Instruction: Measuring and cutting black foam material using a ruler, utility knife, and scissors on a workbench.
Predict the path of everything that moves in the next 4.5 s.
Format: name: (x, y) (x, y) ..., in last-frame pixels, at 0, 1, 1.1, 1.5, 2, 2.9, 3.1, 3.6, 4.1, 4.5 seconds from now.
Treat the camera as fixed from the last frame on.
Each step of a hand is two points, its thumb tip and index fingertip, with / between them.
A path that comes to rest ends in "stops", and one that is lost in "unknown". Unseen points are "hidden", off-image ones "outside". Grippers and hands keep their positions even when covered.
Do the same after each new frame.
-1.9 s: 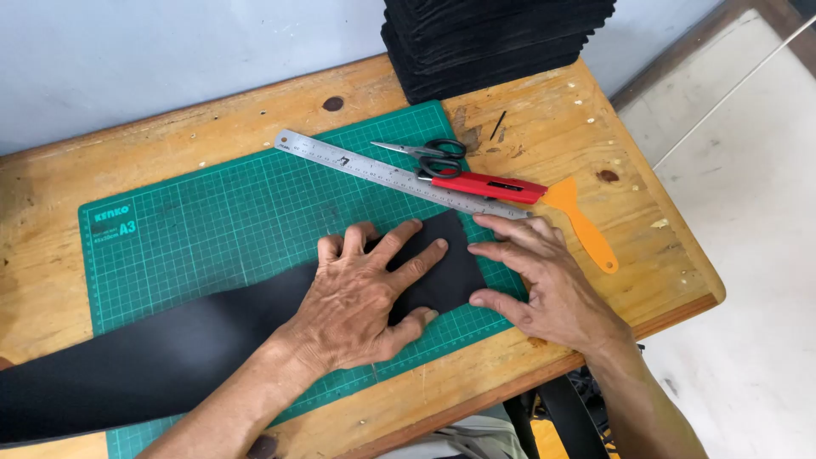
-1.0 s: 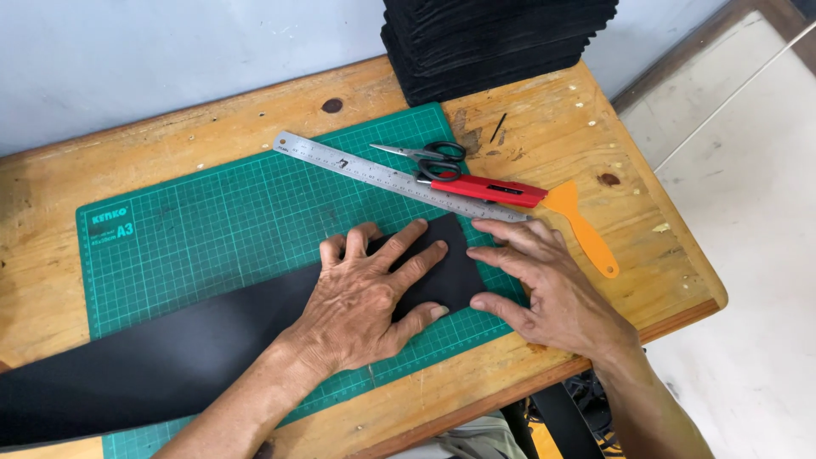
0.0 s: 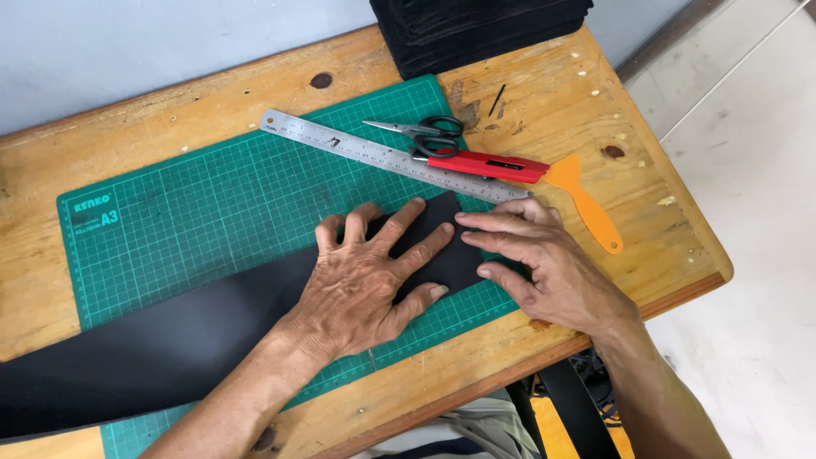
long black foam strip: (229, 321) (233, 322) (234, 321) (238, 316) (245, 315) (247, 312) (246, 312) (232, 328) (223, 332) (226, 320)
left hand: (441, 289)/(448, 228) (443, 294)/(448, 228) (443, 295)/(448, 228) (461, 283)/(451, 227) (465, 283)/(454, 226) (464, 285)/(455, 225) (464, 287)/(454, 226) (418, 301)/(423, 239) (385, 310)/(390, 248) (389, 304)/(395, 249)
right hand: (475, 271)/(455, 239) (475, 273)/(457, 240) (478, 271)/(457, 241) (479, 272)/(464, 231) (495, 246)/(487, 209) (481, 268)/(468, 246) (470, 275)/(465, 250) (473, 275)/(454, 252) stops

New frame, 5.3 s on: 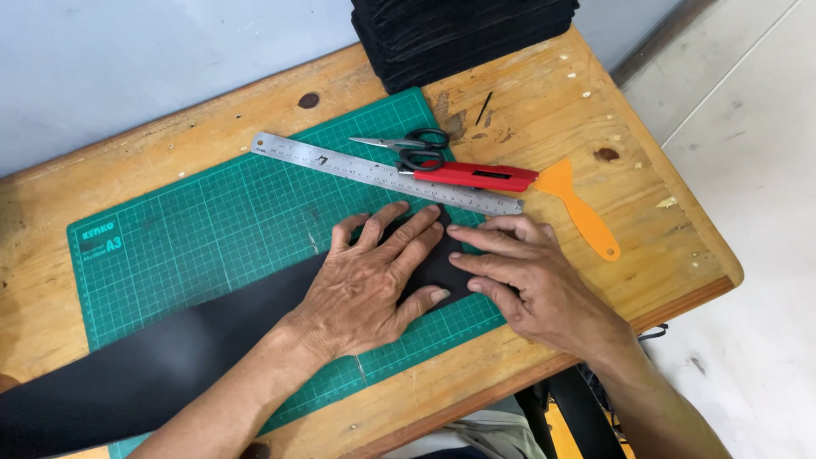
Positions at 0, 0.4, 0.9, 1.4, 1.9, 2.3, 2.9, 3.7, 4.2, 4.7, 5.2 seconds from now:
long black foam strip: (235, 337) (235, 333) (232, 333) (233, 331) (233, 331) (232, 331) (234, 334) (193, 348) (177, 352) (193, 337) (225, 331)
left hand: (441, 294)/(441, 227) (443, 300)/(446, 225) (447, 298)/(446, 226) (447, 298)/(446, 226) (447, 297)/(445, 226) (447, 299)/(443, 226) (447, 300)/(444, 226) (334, 342)/(338, 277) (308, 347)/(317, 282) (322, 338)/(356, 298) (392, 304)/(436, 279)
right hand: (468, 284)/(448, 259) (473, 282)/(449, 260) (466, 285)/(448, 261) (468, 282)/(452, 262) (461, 285)/(453, 261) (483, 256)/(473, 231) (460, 288)/(457, 274) stops

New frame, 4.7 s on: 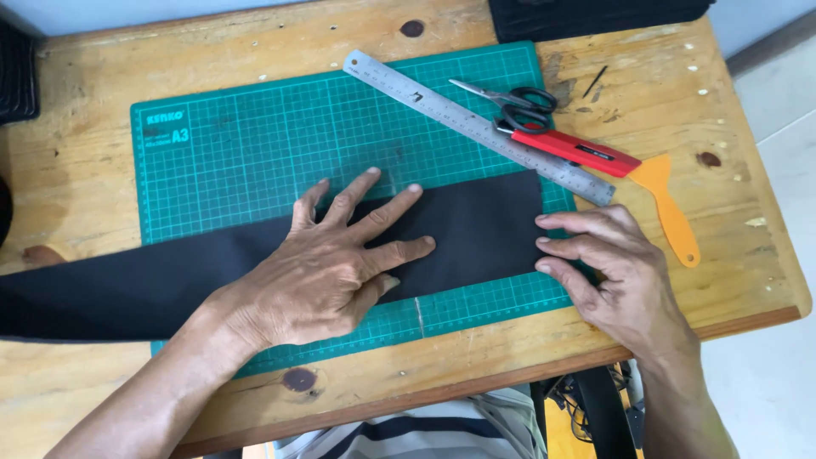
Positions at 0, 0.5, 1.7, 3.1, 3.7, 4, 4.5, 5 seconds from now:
long black foam strip: (261, 252) (297, 253) (323, 252) (332, 254) (322, 253) (317, 249) (280, 254) (216, 265)
left hand: (390, 281)/(431, 248) (461, 262)/(519, 246) (525, 266)/(524, 253) (529, 268)/(539, 243) (526, 267)/(538, 242) (524, 266)/(537, 243) (429, 280)/(444, 250) (345, 296)/(365, 247)
right hand: (537, 258)/(537, 250) (541, 261)/(540, 248) (562, 255)/(543, 242) (548, 259)/(555, 170) (559, 242)/(545, 221) (545, 259)/(540, 237) stops

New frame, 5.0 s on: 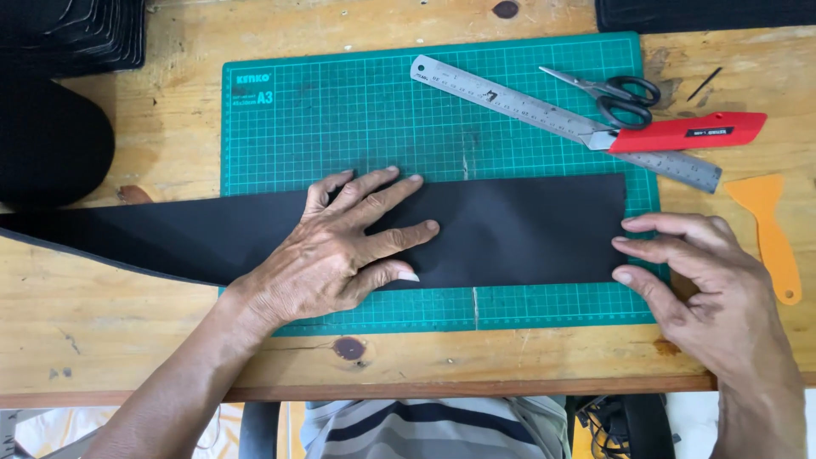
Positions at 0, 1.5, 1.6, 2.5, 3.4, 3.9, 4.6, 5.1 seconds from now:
long black foam strip: (288, 226) (333, 229) (340, 224) (360, 233) stops
left hand: (408, 275)/(433, 229) (360, 287)/(388, 245) (361, 288)/(389, 245) (477, 277)/(535, 262) (485, 286)/(529, 272) (480, 280)/(539, 269) stops
right hand: (619, 270)/(616, 242) (626, 267)/(608, 248) (628, 266)/(608, 249) (627, 267)/(605, 252) (638, 264)/(613, 247) (627, 267)/(610, 246) (564, 313)/(571, 287) (616, 293)/(607, 283)

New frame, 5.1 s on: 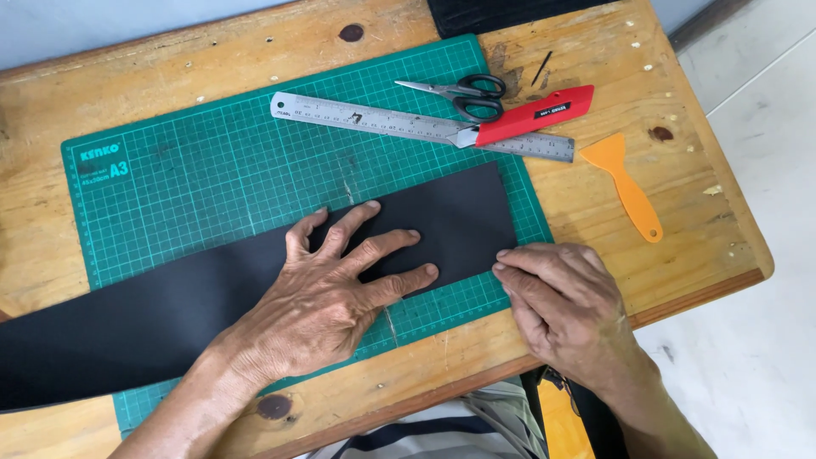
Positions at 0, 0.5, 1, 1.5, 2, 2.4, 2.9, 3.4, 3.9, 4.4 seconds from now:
long black foam strip: (245, 284) (245, 282) (245, 284) (245, 285) (239, 290) (185, 307) (141, 320) (245, 289) (249, 285) (247, 278)
left hand: (382, 298)/(434, 276) (386, 297)/(436, 276) (388, 297)/(437, 276) (391, 298)/(434, 279) (378, 308)/(413, 276) (308, 324)/(338, 295) (272, 334)/(297, 304) (268, 334)/(291, 307) (262, 338)/(292, 305) (273, 335)/(281, 308)
right hand: (504, 278)/(495, 270) (516, 256)/(502, 245) (513, 250)/(496, 239) (511, 249)/(496, 241) (516, 248)/(497, 238) (512, 251)/(499, 237) (515, 250)/(508, 242) (516, 249)/(499, 236) (526, 240)/(493, 240) (524, 248)/(500, 233)

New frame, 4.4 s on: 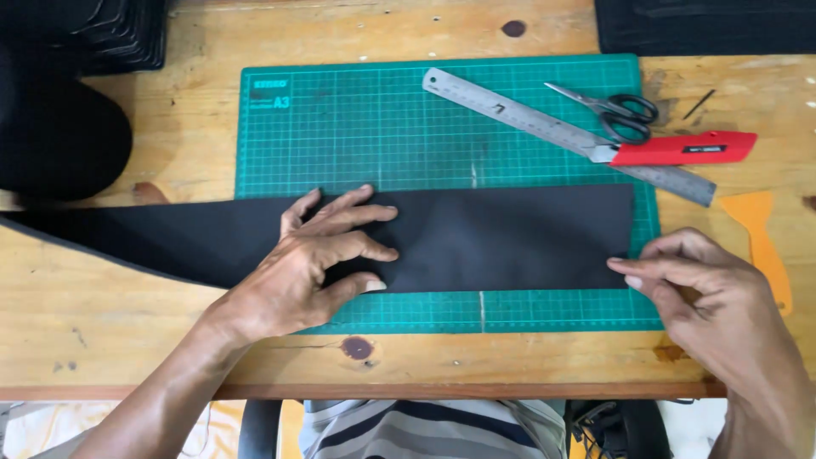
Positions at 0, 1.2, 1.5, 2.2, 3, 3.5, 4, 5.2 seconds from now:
steel ruler: (566, 135) (566, 135) (566, 135) (566, 135) (566, 135) (565, 130) (561, 126) outside
long black foam strip: (363, 229) (375, 240) (376, 232) (376, 259) stops
left hand: (378, 286)/(393, 264) (371, 284)/(387, 264) (371, 281)/(388, 261) (375, 284)/(385, 239) (377, 276)/(390, 238) stops
right hand: (637, 280)/(615, 257) (642, 279)/(625, 259) (646, 281)/(624, 257) (642, 283)/(621, 257) (630, 167)/(625, 162) (559, 144)/(553, 107) (522, 129)/(538, 96) outside

